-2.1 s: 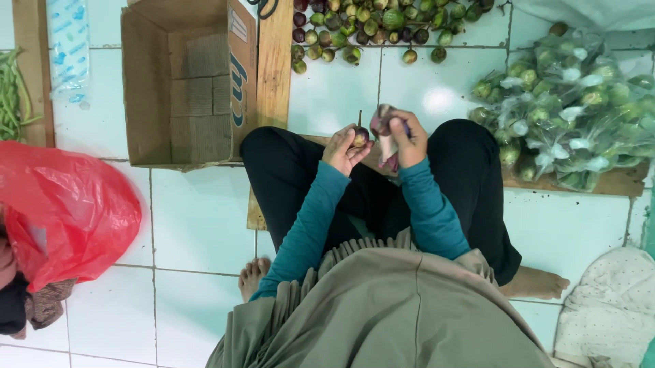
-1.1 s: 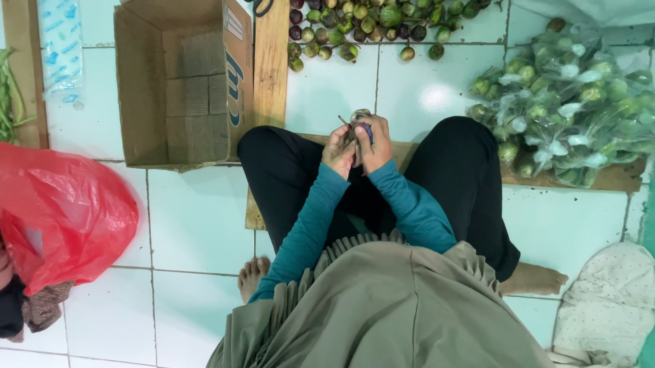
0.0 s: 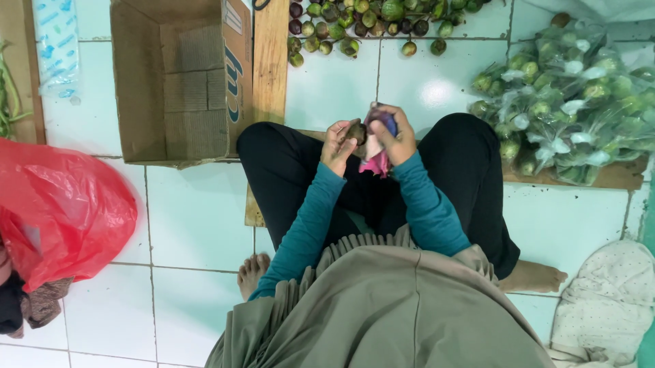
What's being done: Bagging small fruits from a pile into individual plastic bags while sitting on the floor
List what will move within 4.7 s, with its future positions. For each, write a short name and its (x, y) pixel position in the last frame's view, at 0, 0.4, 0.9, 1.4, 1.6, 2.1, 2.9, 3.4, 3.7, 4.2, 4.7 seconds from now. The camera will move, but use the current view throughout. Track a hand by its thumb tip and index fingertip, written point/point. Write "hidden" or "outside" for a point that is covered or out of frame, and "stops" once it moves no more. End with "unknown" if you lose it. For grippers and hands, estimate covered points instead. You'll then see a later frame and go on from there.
pink patterned cloth: (378, 141) (370, 142) (363, 139) (369, 143) (366, 149) (363, 141) (356, 139) (379, 138) (373, 141) (362, 140) (374, 144)
left hand: (355, 138)/(348, 122) (359, 139)/(351, 121) (348, 137)/(348, 127) (355, 133)/(351, 116) (351, 136)/(349, 118) (348, 134)/(338, 119) (342, 125)/(351, 129) (348, 128)/(352, 119) (357, 134)/(357, 124) (358, 138)/(338, 109) (358, 143)/(337, 112)
right hand: (367, 123)/(375, 110) (366, 124)/(371, 119) (352, 136)/(357, 125) (358, 131)/(363, 122) (359, 126)/(363, 121) (350, 136)/(355, 127) (346, 140)/(346, 131) (371, 123)/(374, 112) (368, 119)/(368, 112) (354, 132)/(356, 122) (388, 111)/(386, 109)

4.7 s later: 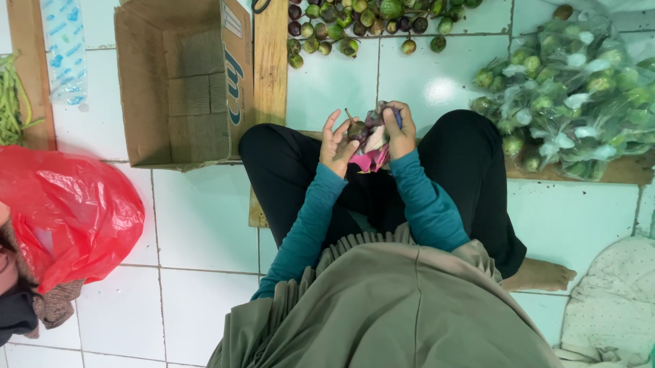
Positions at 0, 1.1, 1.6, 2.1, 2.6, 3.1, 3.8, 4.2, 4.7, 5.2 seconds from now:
small round purple eggplant: (357, 131) hidden hidden (354, 137) (358, 144) (362, 144) (359, 132) (339, 121) (328, 121) hidden
pink patterned cloth: (375, 142) (358, 138) (366, 122) (378, 134) (370, 139) (373, 139) (371, 137) (420, 113) (429, 106) (429, 105)
left hand: (358, 142)/(337, 111) (348, 130)/(353, 129) (345, 127)/(361, 130) (349, 131)/(350, 123) (363, 137)/(355, 123) (360, 130)/(353, 119) (362, 129)/(359, 124) (342, 123)/(335, 111) (334, 133)/(329, 121) (342, 88)/(340, 75)
right hand: (388, 109)/(386, 107) (349, 135)/(352, 124) (349, 138)/(354, 127) (398, 107)/(398, 101) (373, 117)/(396, 95) (369, 116)/(386, 93) (374, 112)/(374, 96) (453, 86)/(458, 73) (465, 83)/(469, 74) (464, 81)/(466, 72)

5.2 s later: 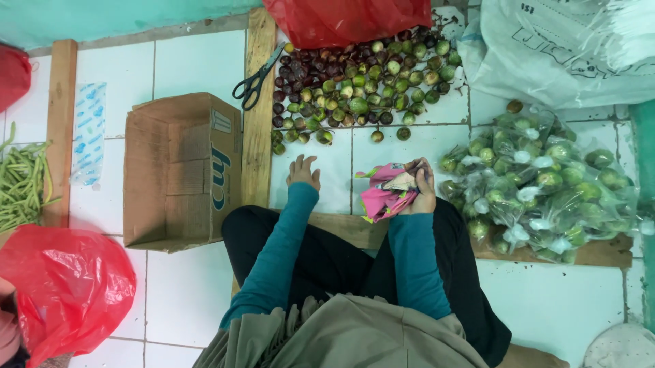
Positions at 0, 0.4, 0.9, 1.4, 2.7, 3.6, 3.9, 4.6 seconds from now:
long-stemmed round green eggplant: (358, 105) (356, 119) (353, 136) (350, 153) (349, 203) (335, 201) hidden hidden
pink patterned cloth: (393, 189) (390, 184) (387, 183) (381, 194) (355, 215) (352, 204) (338, 209) (337, 211)
left hand: (316, 171)/(315, 159) (356, 110)/(359, 101) (357, 103)/(359, 92) (346, 154)/(346, 146) (354, 206)/(345, 196) (333, 197)/(329, 192) (336, 202)/(335, 198) (337, 202)/(343, 207)
right hand: (421, 169)/(425, 160) (418, 165)/(420, 156) (413, 165)/(416, 155) (403, 171)/(407, 161) (359, 184)/(362, 175) (331, 213)/(335, 192) (329, 203)/(334, 193) (325, 206)/(330, 197)

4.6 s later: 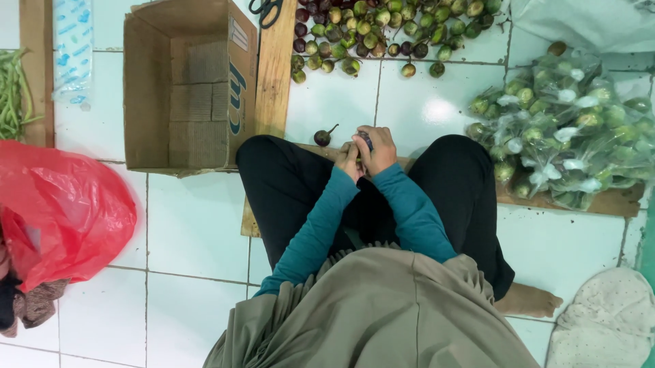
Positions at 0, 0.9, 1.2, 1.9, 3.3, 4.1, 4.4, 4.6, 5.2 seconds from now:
long-stemmed round green eggplant: hidden (363, 144) (360, 148) (356, 154) (357, 161) (357, 157) (365, 157) (361, 156) (369, 162)
pink patterned cloth: (364, 144) (372, 149) (376, 145) (387, 130) (373, 154) (373, 151) (377, 145) (375, 147) (381, 143)
left hand: (357, 141)/(361, 148) (357, 136)/(363, 144) (351, 130)/(369, 141) (344, 123)/(368, 127) (348, 145)/(350, 133) (344, 137)/(344, 122) (353, 139)/(349, 121) (351, 138)/(350, 120) (355, 142)/(357, 126)
right hand: (353, 138)/(358, 129) (379, 121)/(376, 119) (377, 132)/(374, 121) (368, 137)/(362, 134) (363, 134)/(385, 111) (367, 129)/(389, 117) (371, 125)/(394, 114) (372, 127)/(396, 114) (378, 127)/(405, 116)

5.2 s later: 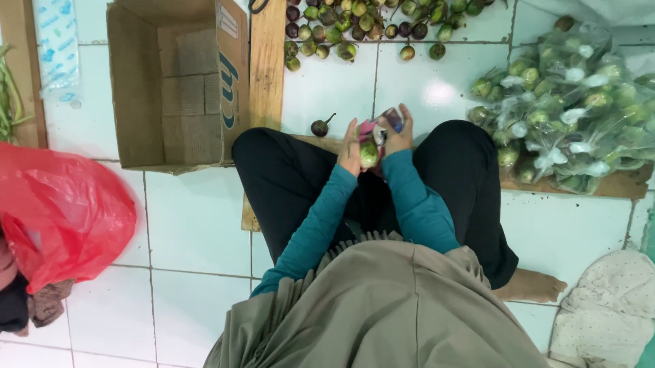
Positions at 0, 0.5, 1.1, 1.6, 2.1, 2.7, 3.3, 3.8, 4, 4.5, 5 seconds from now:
long-stemmed round green eggplant: (368, 153) (354, 138) (352, 133) (351, 132) (362, 129) (348, 130) (356, 138) (364, 149) (367, 153) (372, 161) hidden
pink patterned cloth: (381, 133) (399, 125) (362, 136) (361, 145) (371, 144) (380, 136) (370, 142) (373, 140) (385, 138) (398, 127) (359, 141)
left hand: (353, 134)/(355, 117) (342, 126)/(349, 116) (356, 130)/(356, 125) (353, 133)/(354, 123) (358, 131)/(357, 116) (350, 123)/(342, 115) (351, 131)/(355, 124) (362, 140)/(363, 131) (370, 143)/(372, 133) (372, 153)/(372, 153) (366, 160)/(351, 142)
right hand: (377, 116)/(404, 104) (416, 99)/(429, 91) (375, 115)/(372, 111) (358, 120)/(363, 113) (373, 109)/(372, 107) (390, 108)/(390, 103) (377, 111)/(379, 105) (365, 119)/(388, 95) (381, 111)/(411, 88) (400, 106)/(432, 87) (349, 139)/(358, 105)

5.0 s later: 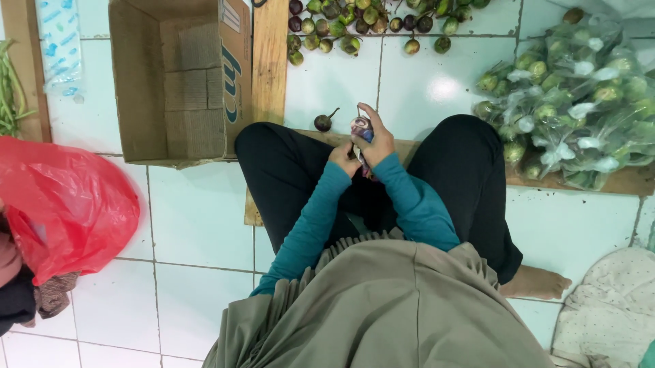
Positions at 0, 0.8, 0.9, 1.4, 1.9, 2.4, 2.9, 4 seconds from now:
long-stemmed round green eggplant: hidden hidden hidden (353, 139) (349, 139) (359, 159) (361, 160) (348, 135)
pink patterned cloth: (361, 136) (358, 139) (356, 133) (377, 131) (363, 129) (363, 136) (367, 138) (408, 118)
left hand: (368, 156)/(353, 137) (354, 132)/(354, 125) (350, 134)/(351, 130) (352, 127)/(343, 124) (351, 129)/(344, 126) (358, 147)/(357, 142) (361, 146)/(357, 141) (358, 132)/(348, 121)
right hand: (351, 134)/(360, 99) (351, 132)/(357, 107) (347, 135)/(347, 113) (376, 111)/(386, 95) (358, 120)/(361, 103) (354, 127)/(364, 99) (353, 131)/(363, 102) (415, 92)/(437, 77)

